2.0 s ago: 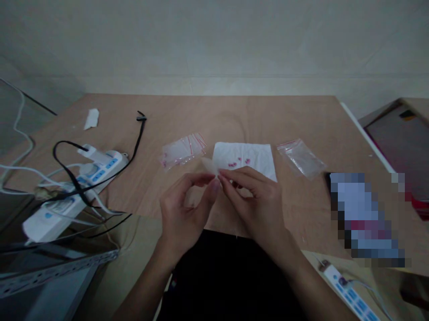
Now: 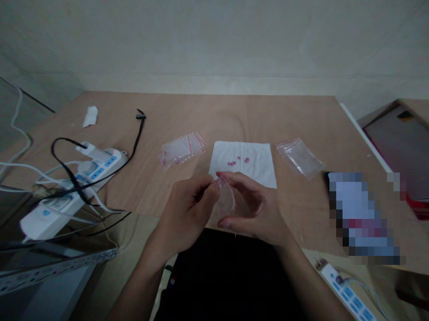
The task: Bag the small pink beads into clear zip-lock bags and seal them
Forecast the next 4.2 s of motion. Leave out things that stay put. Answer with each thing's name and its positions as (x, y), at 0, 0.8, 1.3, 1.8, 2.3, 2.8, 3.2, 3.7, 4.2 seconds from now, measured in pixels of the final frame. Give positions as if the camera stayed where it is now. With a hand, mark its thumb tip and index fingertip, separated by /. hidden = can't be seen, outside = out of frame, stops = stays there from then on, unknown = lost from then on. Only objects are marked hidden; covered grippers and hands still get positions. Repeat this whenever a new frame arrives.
clear zip-lock bag: (225, 198) (237, 184) (248, 172) (297, 153) (299, 155) (290, 151) stops
clear zip-lock bag: hidden hidden hidden (176, 151) (176, 151) (182, 145) (182, 147) (176, 145) (231, 168)
small pink beads: hidden hidden (234, 187) (232, 177) (231, 170) (230, 163) (230, 163) (230, 163) hidden
right hand: (216, 225)/(218, 175) (231, 159)/(213, 167) (295, 48)/(263, 111) (282, 150)/(296, 138) (286, 152)/(296, 142) (289, 148)/(302, 133) (292, 148)/(296, 137) (297, 142)/(290, 132) (230, 157)/(219, 157)

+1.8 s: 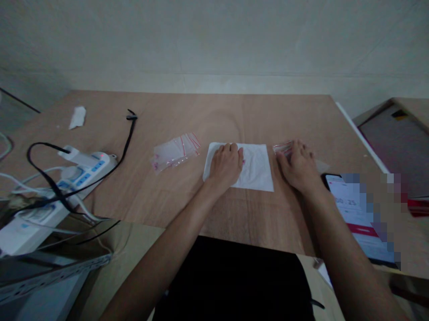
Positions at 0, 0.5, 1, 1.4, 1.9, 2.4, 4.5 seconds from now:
clear zip-lock bag: (169, 154) (169, 154) (175, 147) (175, 150) (167, 148) (224, 175) (249, 163)
small pink beads: (228, 181) (227, 172) (226, 165) (226, 165) (226, 165) hidden hidden
left hand: (241, 148)/(237, 153) (243, 150)/(238, 154) (183, 145)/(176, 151) (179, 144)/(176, 153) (169, 140)/(169, 147) (225, 166)/(224, 170) (223, 161)/(223, 171)
right hand: (279, 150)/(293, 138) (283, 152)/(293, 142) (286, 149)/(299, 133) (289, 149)/(292, 137) (295, 143)/(287, 133) (223, 163)/(211, 163) (237, 167)/(239, 147)

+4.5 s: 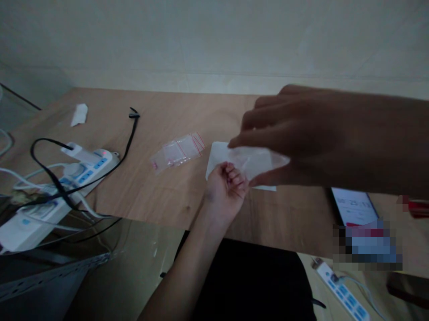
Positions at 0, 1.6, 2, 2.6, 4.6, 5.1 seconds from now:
clear zip-lock bag: (256, 161) (291, 150) (293, 153) (293, 153) hidden hidden
clear zip-lock bag: (166, 157) (183, 150) (165, 152) (246, 183) (268, 162) (328, 136)
small pink beads: (234, 183) (230, 162) (230, 162) hidden hidden hidden
small pink beads: (155, 165) hidden hidden hidden (246, 174) (240, 169)
left hand: (226, 160)/(226, 170) (181, 147)/(180, 154) (169, 144)/(164, 153) (235, 166)/(236, 176) (244, 153)/(247, 151) (247, 142)/(247, 150)
right hand: (244, 165)/(245, 146) (288, 152)/(296, 138) (296, 149)/(295, 138) (238, 180)/(227, 167) (240, 167)/(253, 166) (292, 138)/(307, 122)

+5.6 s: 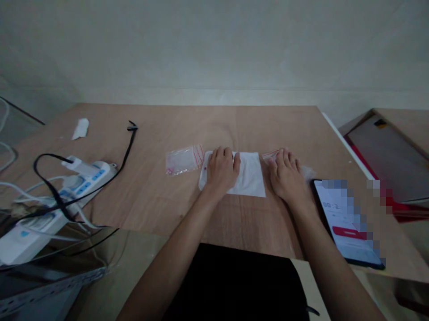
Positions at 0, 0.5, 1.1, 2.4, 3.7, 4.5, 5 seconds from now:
clear zip-lock bag: (182, 160) (186, 157) (187, 156) (188, 179) (221, 193) (225, 175) (225, 169)
left hand: (235, 153)/(230, 158) (191, 151)/(186, 160) (196, 150)/(188, 160) (194, 173)/(195, 175) (212, 175)/(201, 194) (203, 152)/(190, 174) (219, 165)/(232, 162)
right hand: (271, 162)/(281, 151) (272, 160)/(284, 148) (275, 159)/(282, 150) (192, 185)/(179, 182) (215, 219)/(214, 164) (214, 186)/(222, 161) unknown

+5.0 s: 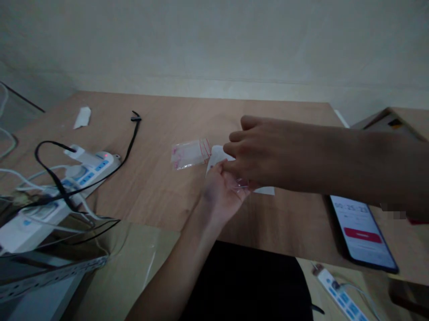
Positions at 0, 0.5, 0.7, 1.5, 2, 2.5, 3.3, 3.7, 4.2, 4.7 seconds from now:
clear zip-lock bag: (251, 162) (252, 155) (316, 122) (293, 154) (300, 160) stops
clear zip-lock bag: (189, 154) (189, 154) (189, 154) (189, 154) (189, 154) (189, 154) (190, 147) (190, 148) (209, 154) (229, 183)
small pink beads: hidden (235, 176) (235, 175) (233, 168) (232, 165) (232, 165) hidden hidden hidden hidden
single pink bead: hidden hidden hidden hidden (229, 189) (209, 196) (242, 168) (243, 172) hidden hidden
left hand: (230, 160)/(244, 156) (229, 153)/(237, 162) (238, 144)/(237, 161) (246, 154)/(239, 156) (212, 150)/(209, 151) (194, 168)/(190, 162) (205, 146)/(197, 154) (202, 147)/(197, 155) (214, 171)/(210, 182) (225, 176)/(220, 197)

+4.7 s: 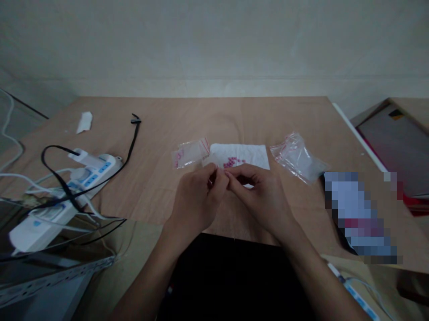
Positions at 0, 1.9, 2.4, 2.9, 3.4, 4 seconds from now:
clear zip-lock bag: (225, 178) hidden (290, 153) stops
small pink beads: hidden (237, 174) (234, 169) (232, 166) (230, 163) (230, 163)
left hand: (222, 172)/(218, 192) (234, 155)/(235, 161) (242, 148)/(237, 152) (245, 149)/(239, 152) (208, 144)/(198, 154) (190, 143)/(188, 150)

